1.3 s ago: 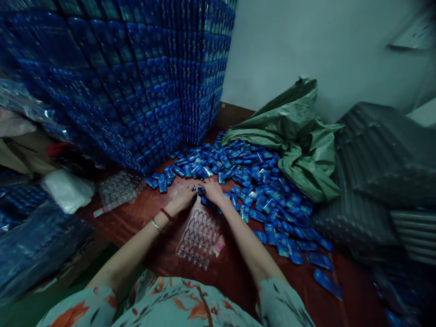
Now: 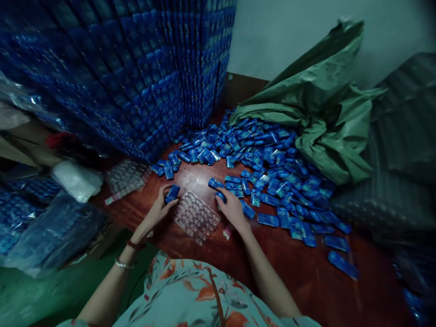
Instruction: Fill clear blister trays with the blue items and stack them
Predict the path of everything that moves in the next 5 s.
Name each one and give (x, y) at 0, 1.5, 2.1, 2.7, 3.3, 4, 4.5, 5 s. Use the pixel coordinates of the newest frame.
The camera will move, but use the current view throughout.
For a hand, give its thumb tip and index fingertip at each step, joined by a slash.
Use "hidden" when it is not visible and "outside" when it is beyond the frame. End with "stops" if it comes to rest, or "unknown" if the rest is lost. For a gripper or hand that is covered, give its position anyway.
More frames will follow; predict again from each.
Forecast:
clear blister tray: (196, 216) (201, 224) (200, 227) (206, 227) stops
small blue packet: (172, 193) (191, 203) (196, 206) (207, 209) stops
small blue packet: (220, 194) (217, 209) (207, 207) (218, 211) stops
small blue packet: hidden hidden hidden hidden (193, 192) (203, 217) (207, 214) (207, 214)
small blue packet: hidden hidden hidden hidden (240, 206) (213, 218) (218, 217) (218, 217)
small blue packet: hidden hidden hidden hidden hidden hidden (268, 219) (248, 230)
left hand: (176, 197)/(174, 186) (184, 208)/(188, 205) (185, 212)/(192, 212) (204, 198)/(207, 191) (191, 193)/(192, 191) (200, 224)/(207, 220) (205, 201)/(208, 198) (226, 180)/(226, 178)
right hand: (219, 195)/(216, 188) (217, 213)/(216, 206) (213, 212)/(207, 204) (221, 205)/(220, 199) (233, 209)/(234, 203) (213, 221)/(210, 217) (247, 227)/(235, 213) (254, 236)/(248, 228)

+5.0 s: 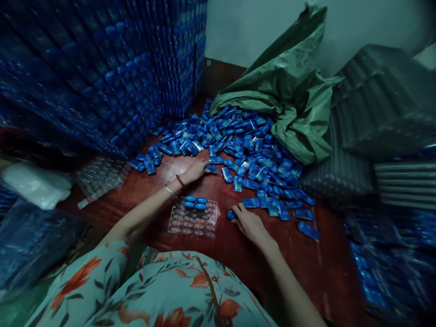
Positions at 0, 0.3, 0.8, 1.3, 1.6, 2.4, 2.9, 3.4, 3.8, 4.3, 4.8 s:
clear blister tray: (193, 217) (193, 217) (193, 217) (196, 217) (197, 215) (195, 216) (193, 217) (193, 203) (196, 203) (193, 222) (193, 222)
small blue packet: (211, 169) (170, 190) (183, 212) (189, 211) (191, 209) (187, 217) stops
small blue packet: (232, 214) (216, 217) (202, 213) (201, 212) (201, 211) (203, 201) stops
small blue packet: hidden hidden hidden hidden hidden (167, 196) (178, 212) (185, 203) (185, 211) (186, 224) (186, 224)
small blue packet: hidden hidden hidden hidden hidden (218, 196) (197, 223) (199, 209) (199, 216) (201, 225) (201, 225)
left hand: (210, 170)/(210, 168) (169, 194)/(168, 189) (177, 218)/(187, 209) (185, 219)/(193, 215) (191, 221)/(198, 217) (168, 200)/(170, 190) (179, 215)/(182, 209) (178, 210)/(187, 205) (187, 213)/(195, 209) (201, 167)/(202, 159) (192, 168)/(190, 158)
right hand: (238, 219)/(233, 213) (218, 221)/(217, 210) (206, 218)/(197, 214) (207, 218)/(197, 211) (205, 216)/(197, 210) (221, 200)/(220, 194) (207, 227)/(200, 218) (207, 215)/(198, 209) (198, 213)/(192, 210) (245, 187)/(254, 179) (205, 174)/(204, 164)

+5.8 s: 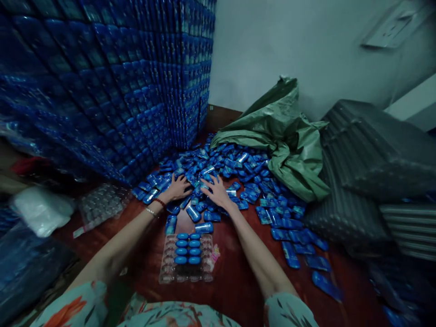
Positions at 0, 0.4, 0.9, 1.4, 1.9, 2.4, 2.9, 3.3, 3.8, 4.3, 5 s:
small blue packet: hidden hidden hidden (176, 216) (176, 219) (167, 244) (169, 267) (180, 271) (185, 267) stops
small blue packet: hidden hidden hidden (216, 218) (214, 220) (221, 251) (205, 280) (195, 276) (199, 273) stops
small blue packet: hidden hidden hidden hidden hidden (164, 234) (164, 234) (164, 234) (166, 234) (162, 238) (182, 280)
small blue packet: hidden (203, 234) (203, 234) (203, 234) (203, 234) (203, 234) (203, 234) (203, 234) (203, 234) (222, 235) (196, 284)
left hand: (192, 190)/(192, 187) (154, 218)/(157, 205) (179, 268)/(182, 240) (182, 219)/(180, 210) (174, 220)/(176, 214) (164, 248)/(164, 240) (165, 273)/(172, 264) (177, 284)/(187, 275) (165, 242)/(169, 233) (162, 239)/(161, 233) (180, 303)/(185, 287)
right hand: (202, 189)/(201, 180) (223, 221)/(220, 212) (215, 220)/(205, 213) (222, 220)/(216, 211) (216, 223)/(211, 214) (228, 254)/(230, 247) (214, 289)/(210, 280) (205, 285)/(192, 276) (223, 254)/(216, 247) (226, 239)/(223, 233) (201, 299)/(194, 292)

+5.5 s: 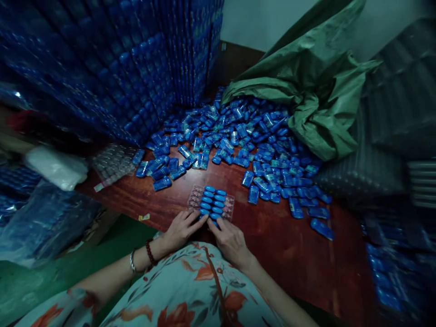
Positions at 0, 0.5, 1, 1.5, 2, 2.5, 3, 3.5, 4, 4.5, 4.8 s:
small blue packet: hidden (168, 183) (177, 192) (189, 205) (183, 204) (181, 200) (189, 186) (189, 184) (200, 187) stops
small blue packet: (253, 194) (255, 195) (248, 200) (243, 212) (242, 212) (239, 213) (242, 200) (241, 198) (233, 197) (230, 193) (234, 196)
left hand: (200, 234)/(207, 217) (168, 187)/(167, 180) unknown
right hand: (213, 228)/(206, 218) (256, 199)/(256, 194) (243, 207)/(247, 195) (246, 207)/(245, 203) (245, 211)/(250, 207) (245, 210)/(249, 206) (245, 202)/(248, 195) (244, 200)/(245, 195) (242, 204)/(229, 195) (232, 198)/(224, 187) (222, 168)/(217, 164)

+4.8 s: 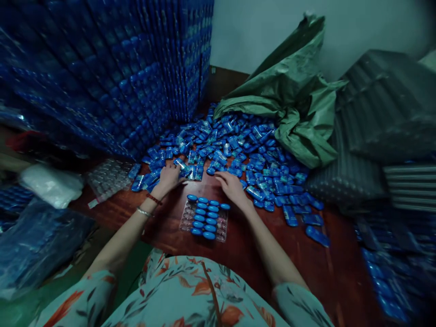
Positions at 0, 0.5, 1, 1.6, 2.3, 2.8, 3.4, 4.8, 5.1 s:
small blue packet: (181, 174) (172, 191) (189, 203) (194, 205) (193, 201) stops
small blue packet: hidden (207, 186) (241, 194) (225, 217) (226, 213) stops
small blue packet: hidden (190, 176) (190, 176) (190, 176) (190, 176) (189, 178) (189, 209) stops
small blue packet: hidden hidden hidden (240, 188) (240, 188) (245, 201) (227, 221) stops
small blue packet: hidden hidden hidden hidden hidden hidden (170, 191) (177, 194) (175, 213)
small blue packet: hidden hidden hidden hidden hidden hidden (272, 208) (265, 207) (250, 226)
left hand: (187, 176)/(183, 171) (171, 197)/(173, 190) (183, 207)/(191, 204) (191, 210)/(196, 210) (185, 193)/(191, 188) (189, 184)/(192, 174) (184, 210)/(191, 208) (176, 193)/(174, 189) (175, 212)/(177, 204)
right hand: (216, 180)/(212, 175) (204, 190)/(207, 178) (246, 197)/(247, 190) (231, 223)/(219, 215) (243, 197)/(240, 189) (240, 199)/(245, 192) (234, 227)/(226, 220) (269, 205)/(269, 202) (251, 229)/(254, 222)

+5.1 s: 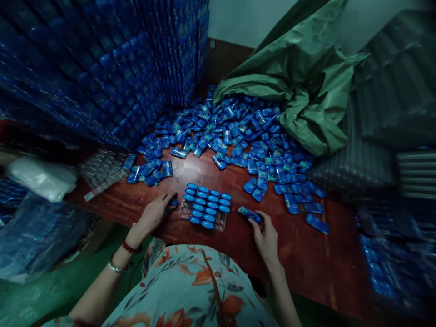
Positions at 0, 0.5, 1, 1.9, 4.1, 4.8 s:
small blue packet: (173, 203) (184, 205) stops
small blue packet: (249, 214) (225, 218) (220, 216) stops
small blue packet: (168, 169) (168, 169) (168, 169) (174, 179) (183, 211) (183, 211)
small blue packet: (259, 193) (259, 193) (259, 193) (245, 202) (219, 221) (219, 221)
left hand: (173, 203)/(175, 195) (176, 208)/(185, 204) (184, 209)/(187, 211) (179, 184)/(175, 173) (185, 202)/(189, 197) (163, 188)/(161, 188)
right hand: (251, 218)/(253, 211) (232, 224)/(226, 216) (225, 220)/(217, 216) (248, 204)/(244, 198) (264, 282)/(263, 293) (258, 200)/(269, 195)

